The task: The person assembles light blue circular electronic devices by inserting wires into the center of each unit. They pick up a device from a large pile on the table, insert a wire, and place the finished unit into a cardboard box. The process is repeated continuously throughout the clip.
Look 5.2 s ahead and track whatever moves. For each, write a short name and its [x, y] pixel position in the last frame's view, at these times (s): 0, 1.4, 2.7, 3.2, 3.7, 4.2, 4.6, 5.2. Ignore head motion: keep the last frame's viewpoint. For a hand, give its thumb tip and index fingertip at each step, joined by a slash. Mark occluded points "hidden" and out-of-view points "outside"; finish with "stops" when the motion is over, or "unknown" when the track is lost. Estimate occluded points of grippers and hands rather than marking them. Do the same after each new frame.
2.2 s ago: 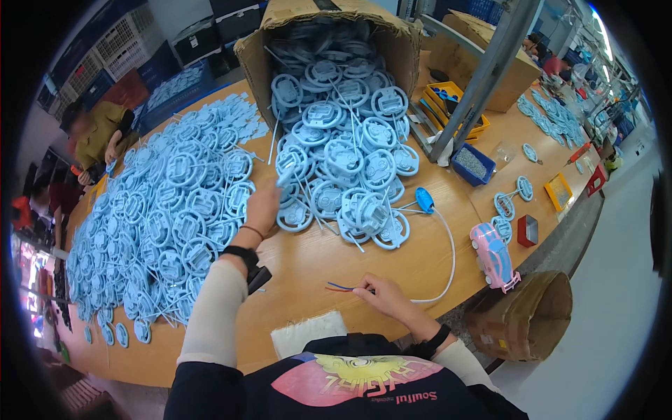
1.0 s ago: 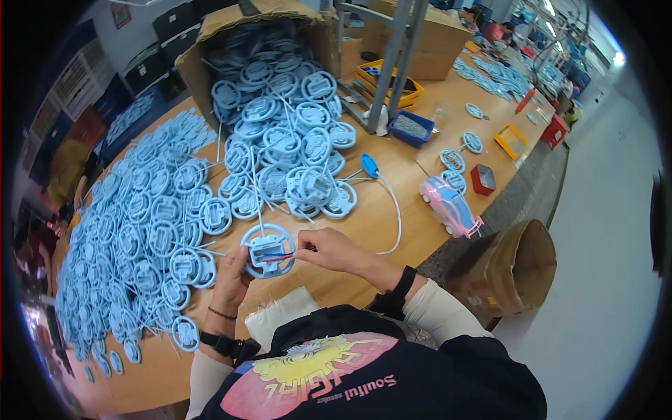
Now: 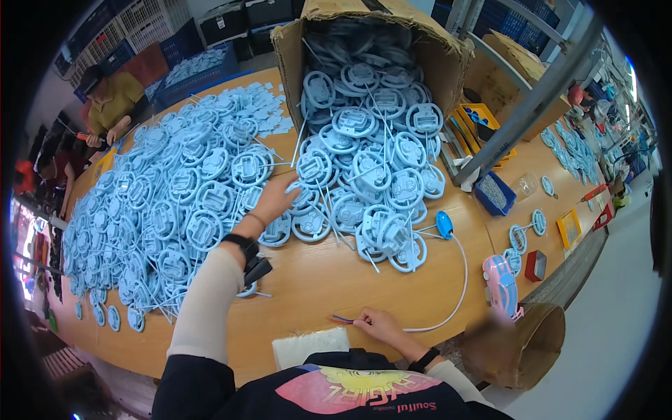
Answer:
white test cable with red and blue leads: [452, 316] [458, 322] [451, 317] [449, 323] [452, 327] [460, 331] stops
light blue steering-wheel remote: [314, 167] [335, 288] [210, 139] [210, 139] hidden hidden hidden hidden
light blue steering-wheel remote: [301, 197] [301, 197] [301, 196] [291, 206] [311, 293] [351, 295] [355, 292] [346, 303]
left hand: [297, 190]/[298, 174] [306, 280]/[315, 274] [307, 198]/[303, 173] [296, 202]/[292, 193] [288, 281]/[294, 275] [322, 286]/[329, 282] [326, 284]/[336, 278] [320, 292]/[337, 288]
right hand: [356, 322]/[363, 322] [366, 307]/[373, 303] [361, 315]/[367, 314] [361, 320]/[368, 319] [363, 318]/[372, 315] [378, 312]/[384, 311] [379, 313]/[386, 309] [371, 319]/[378, 315]

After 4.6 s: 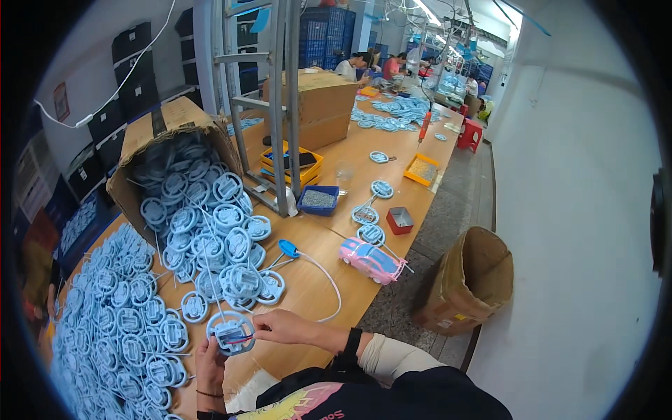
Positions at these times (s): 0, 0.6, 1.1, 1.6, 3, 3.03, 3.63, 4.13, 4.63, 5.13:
white test cable with red and blue leads: [336, 313] [332, 314] [333, 316] [338, 312] [326, 316] [328, 317] [332, 315] [332, 313] [343, 311] [354, 290]
light blue steering-wheel remote: [230, 332] [231, 342] [224, 359] hidden hidden hidden hidden hidden hidden hidden
light blue steering-wheel remote: [194, 307] [194, 307] [194, 307] [197, 307] [225, 351] [226, 351] [232, 346] [234, 346] [118, 296] [118, 296]
left hand: [213, 338]/[219, 332] [213, 346]/[225, 339] [203, 353]/[214, 352] [203, 313]/[190, 293] [201, 348]/[219, 343] [202, 348]/[220, 343] [208, 344]/[220, 339] [212, 345]/[228, 339] [150, 305]/[163, 298] [234, 288]/[235, 293]
right hand: [256, 337]/[262, 333] [257, 345]/[262, 340] [258, 354]/[263, 349] [273, 355]/[280, 352] [250, 350]/[256, 345] [251, 350]/[257, 346] [251, 347]/[257, 344] [255, 348]/[261, 343] [273, 349]/[280, 346] [285, 314]/[291, 314]

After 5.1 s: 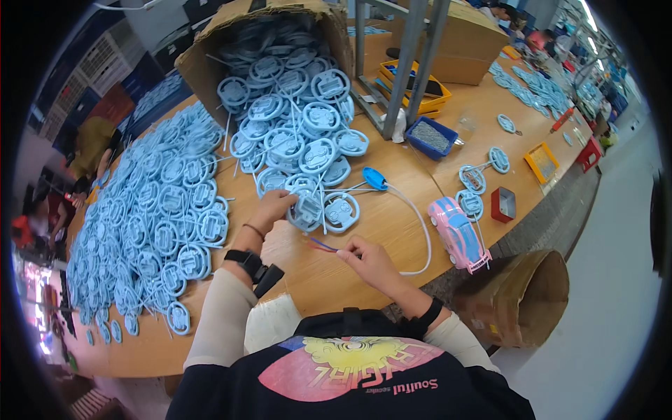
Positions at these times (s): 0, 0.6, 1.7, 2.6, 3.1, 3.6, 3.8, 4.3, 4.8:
white test cable with red and blue leads: [427, 265] [423, 249] [409, 273] [399, 266] [399, 273] [409, 271] [411, 272] [411, 269] [391, 273]
light blue steering-wheel remote: [306, 210] [280, 265] [282, 269] [262, 257] [269, 267] [153, 208] [157, 212] stops
light blue steering-wheel remote: [302, 186] [302, 186] [302, 186] [302, 186] [302, 186] [302, 186] [302, 186] [293, 233] [271, 266]
left hand: [298, 197]/[297, 203] [261, 265]/[268, 257] [259, 259]/[280, 255] [251, 250]/[271, 246] [250, 258]/[271, 253] [192, 207]/[197, 194] [284, 188]/[280, 180] [287, 228]/[290, 220] [247, 258]/[258, 254]
right hand: [341, 254]/[347, 255] [319, 265]/[328, 262] [310, 276]/[317, 272] [303, 264]/[312, 264] [299, 274]/[308, 271] [319, 273]/[329, 273] [325, 270]/[334, 271] [326, 264]/[334, 262] [302, 274]/[312, 272]

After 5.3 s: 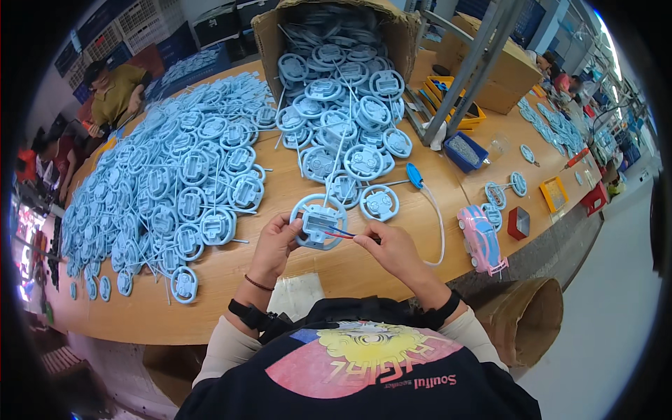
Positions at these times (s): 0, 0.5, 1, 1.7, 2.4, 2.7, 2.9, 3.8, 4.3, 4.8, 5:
white test cable with red and blue leads: [441, 258] [442, 256] [441, 261] [446, 261] [433, 256] [438, 255] [439, 257] [441, 233] [437, 242] [450, 248] [441, 252]
light blue steering-wheel remote: hidden hidden hidden hidden [325, 234] [327, 236] [328, 233] [363, 226] [339, 246] [325, 220] [329, 224]
light blue steering-wheel remote: [319, 164] [319, 164] [319, 164] [319, 164] [304, 210] [312, 216] [316, 202] [279, 199] stops
left hand: [297, 220]/[302, 216] [304, 224]/[313, 217] [299, 224]/[316, 219] [285, 160]/[284, 155] [326, 239]/[324, 232] [316, 233]/[308, 219] [290, 217]/[301, 215] [310, 230]/[306, 215] [316, 230]/[328, 231] [304, 221]/[310, 214] [307, 224]/[314, 215]
right hand: [357, 239]/[368, 240] [354, 240]/[364, 240] [348, 246]/[358, 244] [361, 251]/[371, 254] [334, 218]/[335, 233] [336, 222]/[346, 235] [342, 222]/[349, 233] [381, 221]/[382, 227] [361, 233]/[365, 236] [361, 238]/[370, 235] [359, 239]/[367, 236]

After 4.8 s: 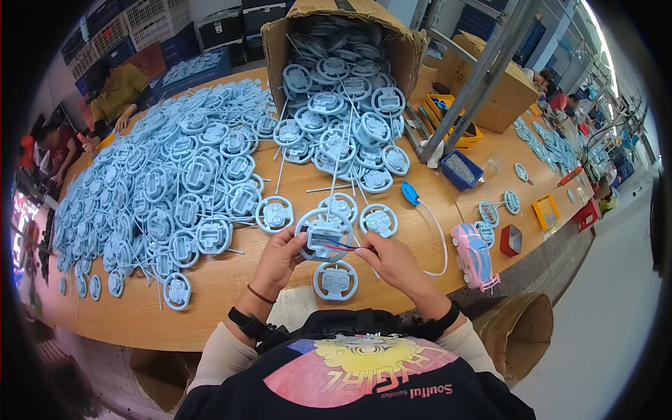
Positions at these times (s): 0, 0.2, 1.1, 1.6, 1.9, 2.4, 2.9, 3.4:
white test cable with red and blue leads: [445, 265] [436, 269] [432, 277] [436, 270] [430, 270] [428, 265] [443, 266] [440, 271]
light blue steering-wheel remote: [323, 234] [327, 238] [287, 231] hidden hidden hidden hidden hidden
light blue steering-wheel remote: [275, 214] [275, 214] [275, 214] [278, 213] [332, 246] [334, 221] [325, 238] [322, 242]
left hand: [303, 234]/[308, 227] [306, 237]/[312, 229] [260, 222]/[275, 218] [267, 226]/[278, 212] [308, 241]/[317, 232] [308, 226]/[318, 220] [301, 233]/[310, 231] [294, 236]/[309, 237]
right hand: [359, 253]/[367, 250] [356, 254]/[364, 251] [340, 259]/[346, 257] [352, 255]/[357, 251] [344, 250]/[349, 239] [360, 230]/[359, 237] [358, 251]/[366, 250] [350, 256]/[358, 254]

